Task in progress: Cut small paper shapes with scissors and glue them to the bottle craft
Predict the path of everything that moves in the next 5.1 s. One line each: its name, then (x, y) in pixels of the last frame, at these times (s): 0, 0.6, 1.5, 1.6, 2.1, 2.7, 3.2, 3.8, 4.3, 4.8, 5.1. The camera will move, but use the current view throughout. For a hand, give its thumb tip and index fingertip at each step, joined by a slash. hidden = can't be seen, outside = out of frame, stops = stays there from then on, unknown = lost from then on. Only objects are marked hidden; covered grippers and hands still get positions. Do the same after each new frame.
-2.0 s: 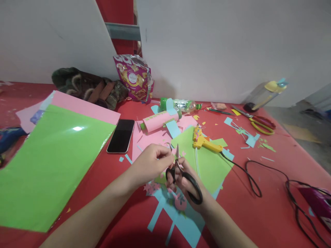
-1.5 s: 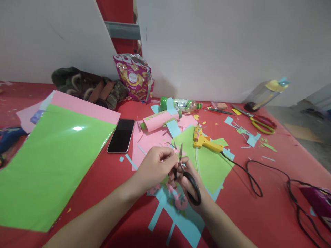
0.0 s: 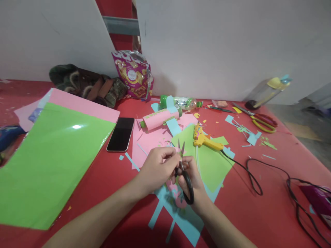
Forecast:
black-handled scissors: (182, 169) (182, 168) (181, 166) (182, 165) (196, 160) (192, 161) (197, 161) (198, 160) (177, 167) (176, 171) (177, 170)
tiny green paper piece: (180, 154) (180, 154) (180, 152) (179, 151) (180, 168) (176, 168) (178, 165) (183, 161) (172, 149) stops
left hand: (178, 157)/(173, 169) (179, 155)/(173, 169) (177, 154)/(172, 167) (177, 153)/(171, 166) (175, 170)/(166, 176) (171, 170)/(163, 173) (174, 158)/(169, 167) (184, 161)/(174, 171) (171, 149)/(165, 158) stops
right hand: (181, 175)/(179, 165) (181, 175)/(180, 166) (177, 173)/(180, 165) (178, 172)/(182, 164) (183, 167)/(191, 156) (176, 169)/(186, 158) (181, 165)/(193, 156) (183, 163)/(195, 156) (169, 172)/(178, 163) (173, 179)/(175, 169) (174, 178)/(176, 168)

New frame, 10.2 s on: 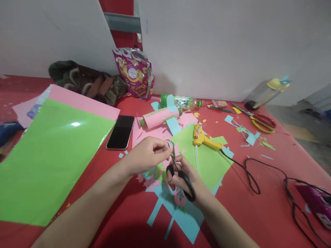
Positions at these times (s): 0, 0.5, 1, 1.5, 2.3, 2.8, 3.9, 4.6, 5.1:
black-handled scissors: (175, 169) (179, 166) (179, 166) (179, 166) (180, 165) (180, 167) (181, 166) (181, 166) (183, 163)
tiny green paper piece: (172, 152) (177, 149) (177, 149) (177, 150) (178, 151) (179, 153) (180, 153) (180, 153) (177, 149)
left hand: (172, 152)/(163, 161) (175, 149)/(172, 159) (175, 151)/(173, 160) (176, 151)/(173, 162) (177, 150)/(174, 161) (177, 153)/(171, 164) (178, 153)/(173, 165) (179, 152)/(172, 164) (177, 150)/(171, 162)
right hand: (173, 177)/(175, 167) (176, 173)/(177, 165) (175, 171)/(177, 163) (176, 171)/(177, 164) (172, 169)/(178, 163) (175, 170)/(178, 162) (174, 169)/(178, 163) (173, 169)/(178, 163) (180, 166)/(181, 162)

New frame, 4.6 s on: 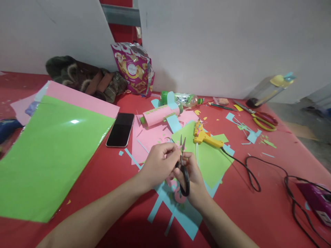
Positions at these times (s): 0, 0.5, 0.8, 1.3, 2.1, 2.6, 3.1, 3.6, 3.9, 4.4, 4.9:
black-handled scissors: (182, 164) (184, 161) (195, 156) (191, 160) (196, 159) (187, 162) (179, 172) (179, 174) (181, 171) (196, 166) (196, 164)
tiny green paper piece: (181, 151) (178, 147) (177, 163) (175, 166) (181, 161) (177, 147) (176, 145) (177, 147) (177, 145) (179, 166) (178, 166)
left hand: (179, 150)/(173, 162) (178, 148)/(171, 160) (175, 158)/(167, 166) (170, 167)/(164, 172) (183, 161)/(176, 167) (177, 147)/(171, 155) (174, 145)/(169, 153) (175, 148)/(171, 155) (174, 147)/(170, 155) (177, 165)/(171, 173) (176, 165)/(170, 177)
right hand: (174, 167)/(178, 161) (181, 164)/(182, 160) (181, 161)/(190, 152) (175, 167)/(187, 155) (182, 164)/(195, 154) (185, 164)/(184, 160) (176, 179)/(176, 165) (176, 182)/(176, 169) (175, 176)/(179, 165) (179, 168)/(192, 157) (177, 169)/(191, 157)

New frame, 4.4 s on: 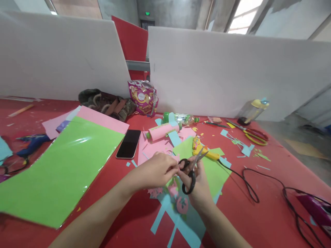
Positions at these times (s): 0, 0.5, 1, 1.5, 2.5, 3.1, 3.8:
black-handled scissors: (192, 169) (192, 167) (193, 166) (193, 165) (179, 168) (176, 165) (175, 169)
tiny green paper piece: (178, 169) (178, 169) (180, 168) (179, 168) (168, 142) (167, 141) (170, 144)
left hand: (177, 169)/(172, 177) (176, 169)/(171, 179) (177, 168)/(174, 176) (177, 168)/(175, 176) (167, 141)/(166, 148) (166, 141)/(165, 147) (168, 143)/(168, 149)
right hand: (178, 170)/(189, 162) (177, 170)/(187, 162) (180, 168)/(190, 162) (178, 167)/(189, 161) (170, 176)/(177, 163) (173, 170)/(176, 162) (175, 184)/(174, 167)

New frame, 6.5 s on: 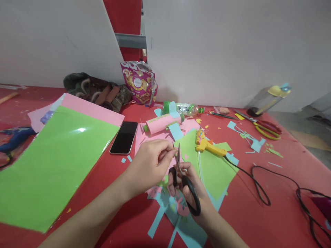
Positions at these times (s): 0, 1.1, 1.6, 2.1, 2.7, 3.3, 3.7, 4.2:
left hand: (174, 150)/(170, 161) (174, 152)/(166, 163) (174, 154)/(163, 166) (173, 154)/(163, 165) (173, 155)/(162, 165) (173, 155)/(163, 165) (174, 154)/(165, 163) (175, 150)/(169, 160)
right hand: (186, 187)/(177, 171) (189, 193)/(177, 175) (189, 193)/(177, 176) (190, 190)/(177, 178) (190, 192)/(175, 174) (190, 191)/(176, 176) (189, 191)/(177, 175) (189, 185)/(179, 168)

